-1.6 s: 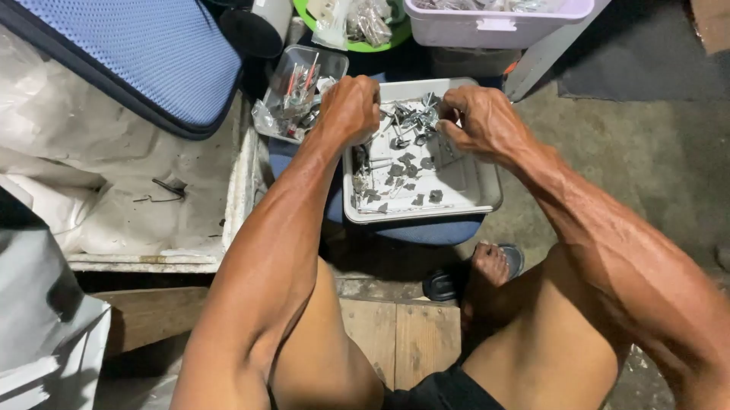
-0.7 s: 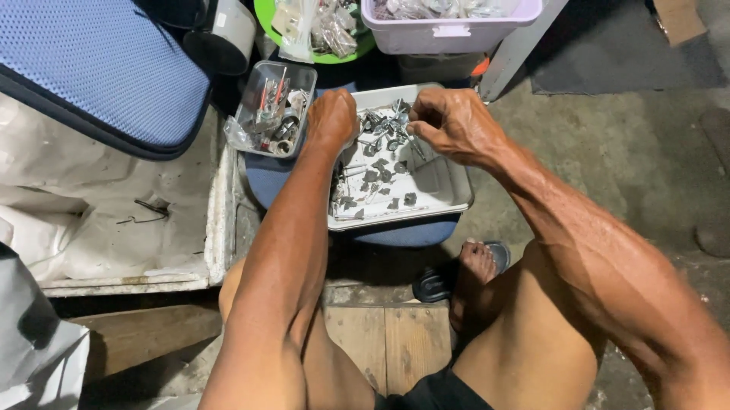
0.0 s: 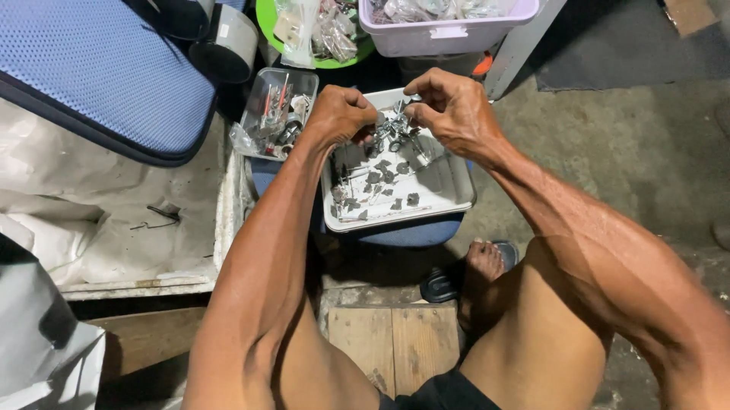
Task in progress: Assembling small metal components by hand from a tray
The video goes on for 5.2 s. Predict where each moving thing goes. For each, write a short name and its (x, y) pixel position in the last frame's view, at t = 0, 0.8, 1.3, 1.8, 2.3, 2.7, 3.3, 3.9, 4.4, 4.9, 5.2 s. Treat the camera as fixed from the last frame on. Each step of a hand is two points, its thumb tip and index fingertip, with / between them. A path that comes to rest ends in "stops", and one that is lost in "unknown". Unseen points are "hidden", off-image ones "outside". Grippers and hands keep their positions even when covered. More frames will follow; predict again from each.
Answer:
small round-headed metal pin: hidden hidden hidden hidden hidden (416, 131) (399, 126) hidden hidden hidden hidden
left hand: (377, 120)/(372, 119) (387, 101)/(387, 104) (354, 121)/(361, 125) (325, 114)/(332, 122) (334, 137)/(338, 139) (344, 136)/(347, 136) (387, 139)/(379, 142) (377, 178)/(377, 178) (363, 147)/(368, 139) (365, 139)/(374, 139) (356, 131)/(364, 133)
right hand: (409, 109)/(408, 98) (398, 99)/(389, 95) (414, 116)/(411, 118) (366, 171)/(362, 169) (417, 145)/(414, 138) (413, 136)/(419, 130) (405, 124)/(409, 119) (426, 158)/(423, 152) (434, 133)/(432, 131) (433, 144)/(435, 143) (427, 135)/(430, 135)

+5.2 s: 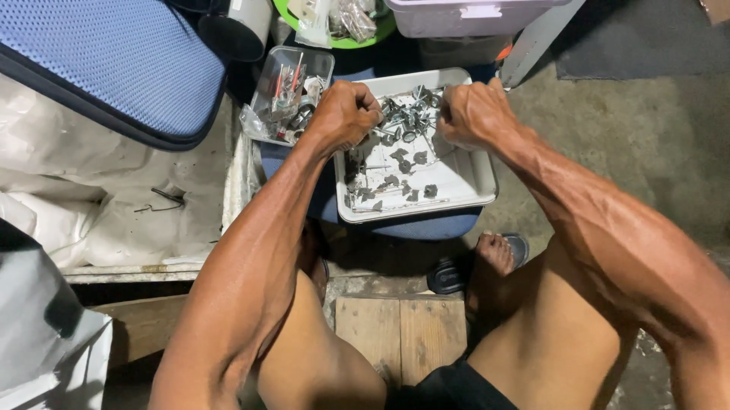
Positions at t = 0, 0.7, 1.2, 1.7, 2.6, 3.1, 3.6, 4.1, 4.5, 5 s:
left hand: (374, 116)/(382, 119) (357, 117)/(362, 114) (372, 125)/(380, 119) (357, 124)/(369, 125) (399, 127)/(397, 127) (379, 121)/(385, 116) (404, 114)/(402, 110) (428, 103)/(422, 101) (374, 80)/(373, 84) (340, 96)/(357, 106)
right hand: (447, 123)/(450, 123) (382, 156)/(380, 162) (415, 123)/(401, 105) (432, 101)/(449, 110) (424, 123)/(414, 89) (441, 120)/(439, 112) (431, 115)/(423, 83) (428, 108)/(425, 108) (462, 115)/(453, 121) (449, 124)/(448, 124)

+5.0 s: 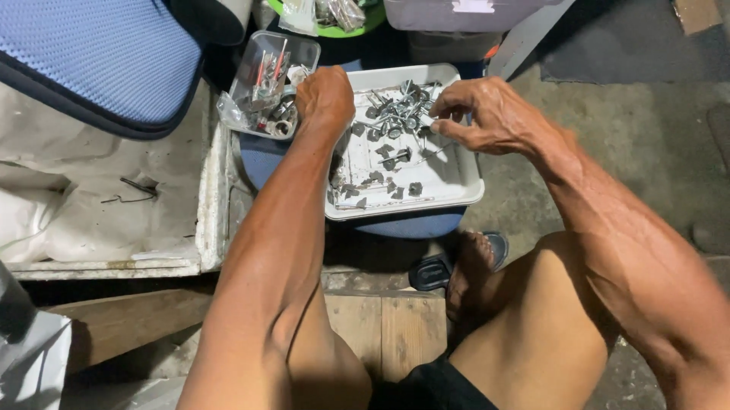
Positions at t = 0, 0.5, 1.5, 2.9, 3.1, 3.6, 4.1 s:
small round-headed metal pin: hidden hidden (429, 94) (440, 104) (428, 106) hidden hidden
left hand: (326, 88)/(343, 99) (402, 114)/(400, 92) (427, 108)/(414, 115) (445, 106)/(437, 101) (432, 105)/(420, 108) (390, 97)/(382, 94) (407, 112)/(412, 102)
right hand: (437, 121)/(437, 120) (448, 151)/(440, 147) (437, 83)/(432, 72) (427, 108)/(439, 102) (429, 105)/(438, 109) (441, 110)/(440, 116) (433, 112)/(436, 116)

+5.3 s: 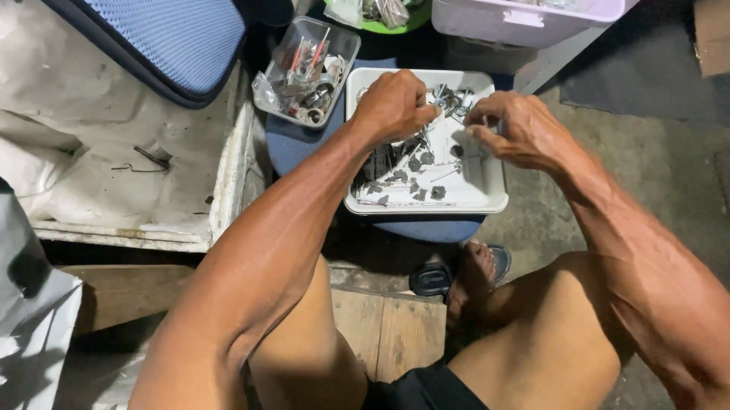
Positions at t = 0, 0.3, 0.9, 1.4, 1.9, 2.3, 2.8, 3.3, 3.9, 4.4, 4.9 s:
small round-headed metal pin: hidden hidden (462, 110) (460, 119) (461, 119) (417, 101) hidden hidden hidden hidden hidden
small round-headed metal pin: hidden hidden hidden hidden hidden hidden hidden (470, 123) (456, 105) (437, 115) hidden
left hand: (434, 111)/(417, 117) (412, 115)/(408, 115) (451, 114)/(444, 108) (466, 114)/(441, 125) (458, 120)/(451, 129) (419, 106)/(414, 112) (417, 120)/(411, 125) (447, 121)/(454, 125) (445, 118)/(441, 122) (441, 133)/(436, 130) (411, 118)/(408, 105)
right hand: (474, 130)/(472, 130) (474, 135)/(474, 133) (473, 113)/(478, 118) (466, 127)/(473, 120) (463, 134)/(463, 112) (481, 155)/(473, 146) (465, 117)/(467, 107) (476, 125)/(471, 116) (462, 115)/(462, 99) (467, 108)/(472, 115) (449, 127)/(439, 111)

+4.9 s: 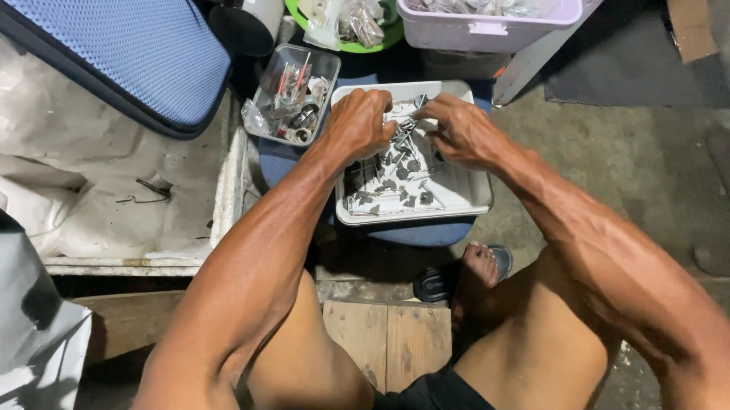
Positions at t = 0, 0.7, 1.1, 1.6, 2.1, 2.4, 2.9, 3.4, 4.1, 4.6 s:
small round-headed metal pin: hidden hidden hidden hidden hidden hidden hidden hidden (458, 116) (440, 109)
left hand: (393, 129)/(389, 117) (399, 138)/(402, 138) (431, 152)/(436, 157) (446, 130)/(451, 132) (435, 120)/(438, 120) (432, 118)/(437, 117) (440, 123)/(448, 123) (403, 129)/(401, 129) (411, 126)/(414, 129) (429, 114)/(432, 121)
right hand: (431, 135)/(419, 120) (453, 115)/(457, 116) (469, 114)/(471, 111) (476, 125)/(466, 113) (452, 138)/(448, 124) (448, 141)/(446, 129) (444, 147)/(454, 140) (453, 159)/(451, 153) (444, 122)/(449, 124) (451, 109)/(446, 102)

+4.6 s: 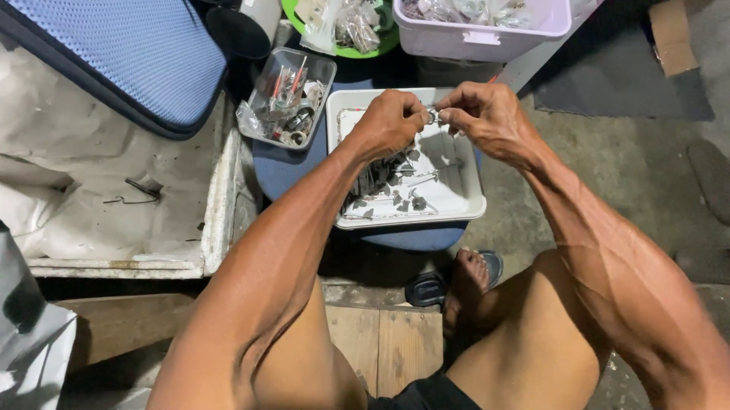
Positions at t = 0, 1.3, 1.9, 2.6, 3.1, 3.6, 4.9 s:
small round-headed metal pin: (433, 116) (418, 127) (418, 123) hidden hidden hidden hidden
left hand: (423, 120)/(426, 127) (412, 127)/(419, 120) (414, 125)/(422, 120) (385, 138)/(389, 145) (400, 136)/(404, 138) (424, 134)/(419, 138) (389, 153)/(384, 152)
right hand: (445, 116)/(440, 109) (451, 134)/(442, 130) (444, 133)/(436, 129) (447, 138)/(439, 133) (436, 132)/(427, 118) (446, 131)/(441, 122) (451, 159)/(452, 154)

